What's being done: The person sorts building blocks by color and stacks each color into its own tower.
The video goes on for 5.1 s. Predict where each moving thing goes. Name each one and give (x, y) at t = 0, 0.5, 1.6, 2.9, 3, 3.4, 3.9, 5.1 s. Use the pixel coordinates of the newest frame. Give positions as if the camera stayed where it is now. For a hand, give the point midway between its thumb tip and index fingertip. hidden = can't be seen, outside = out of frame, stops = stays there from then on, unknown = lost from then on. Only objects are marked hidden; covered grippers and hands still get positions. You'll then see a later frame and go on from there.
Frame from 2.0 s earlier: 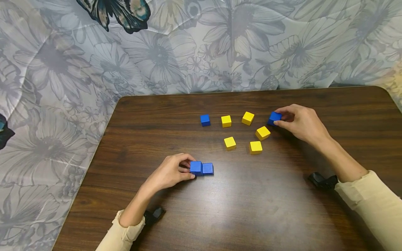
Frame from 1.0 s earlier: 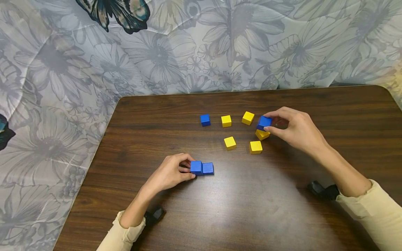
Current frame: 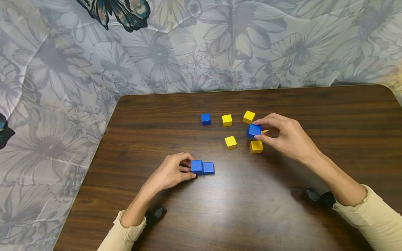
blue cube block: (254, 131) (247, 136) (230, 151) (214, 161) (213, 161) (210, 162) (209, 164) (207, 164)
right hand: (261, 132) (254, 139) (238, 154) (221, 163) (220, 164) (218, 165) (217, 167) (214, 167)

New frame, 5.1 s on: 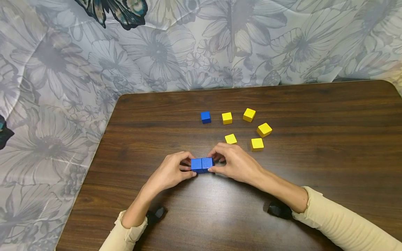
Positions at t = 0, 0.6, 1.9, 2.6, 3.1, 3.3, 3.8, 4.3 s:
right hand: (214, 165) (211, 164) (212, 137) (213, 129) (214, 122) (213, 118) (212, 115) (213, 113)

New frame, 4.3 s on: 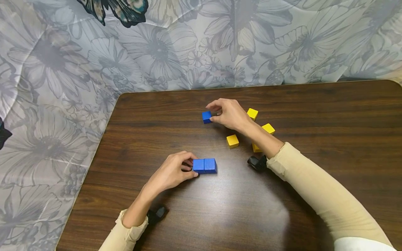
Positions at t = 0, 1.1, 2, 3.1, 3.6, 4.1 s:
blue cube block: (207, 117) (207, 117) (206, 113) (204, 120) (205, 131) (206, 141)
right hand: (215, 113) (212, 116) (211, 113) (210, 121) (212, 132) (213, 142)

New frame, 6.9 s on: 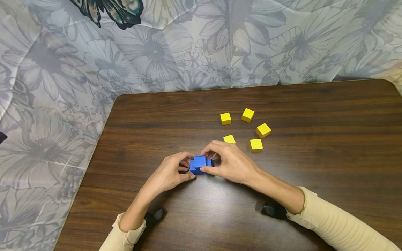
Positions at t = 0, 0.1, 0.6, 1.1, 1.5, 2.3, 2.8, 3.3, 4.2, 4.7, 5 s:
left hand: (201, 168) (200, 168) (202, 165) (211, 167) (222, 164) (255, 161) (267, 158) (264, 154) (263, 148) (264, 149) (264, 151)
right hand: (207, 165) (207, 165) (217, 152) (237, 142) (252, 137) (273, 138) (275, 140) (273, 142) (268, 146) (269, 147) (269, 151)

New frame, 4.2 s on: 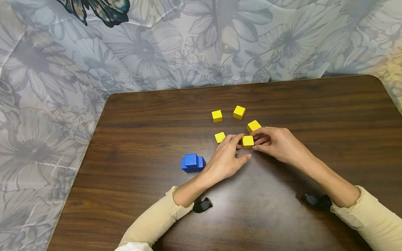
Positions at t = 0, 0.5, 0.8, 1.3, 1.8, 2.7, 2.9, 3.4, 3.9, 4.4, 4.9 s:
yellow cube block: (247, 142) (249, 143) (249, 146) (249, 151) (245, 160) (237, 163) stops
left hand: (253, 145) (254, 146) (254, 148) (253, 152) (248, 160) (241, 164) stops
right hand: (258, 143) (259, 144) (259, 147) (259, 154) (255, 163) (246, 167) (247, 167) (248, 166) (249, 165) (254, 149) (261, 132)

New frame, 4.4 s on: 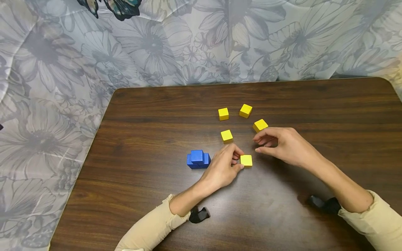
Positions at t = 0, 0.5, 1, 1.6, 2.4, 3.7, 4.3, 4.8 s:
yellow cube block: (260, 125) (260, 125) (260, 125) (260, 126) (262, 126) (265, 140) (261, 152) (259, 158)
right hand: (262, 148) (269, 131) (270, 124) (269, 124) (272, 126) (274, 141) (270, 155) (268, 161)

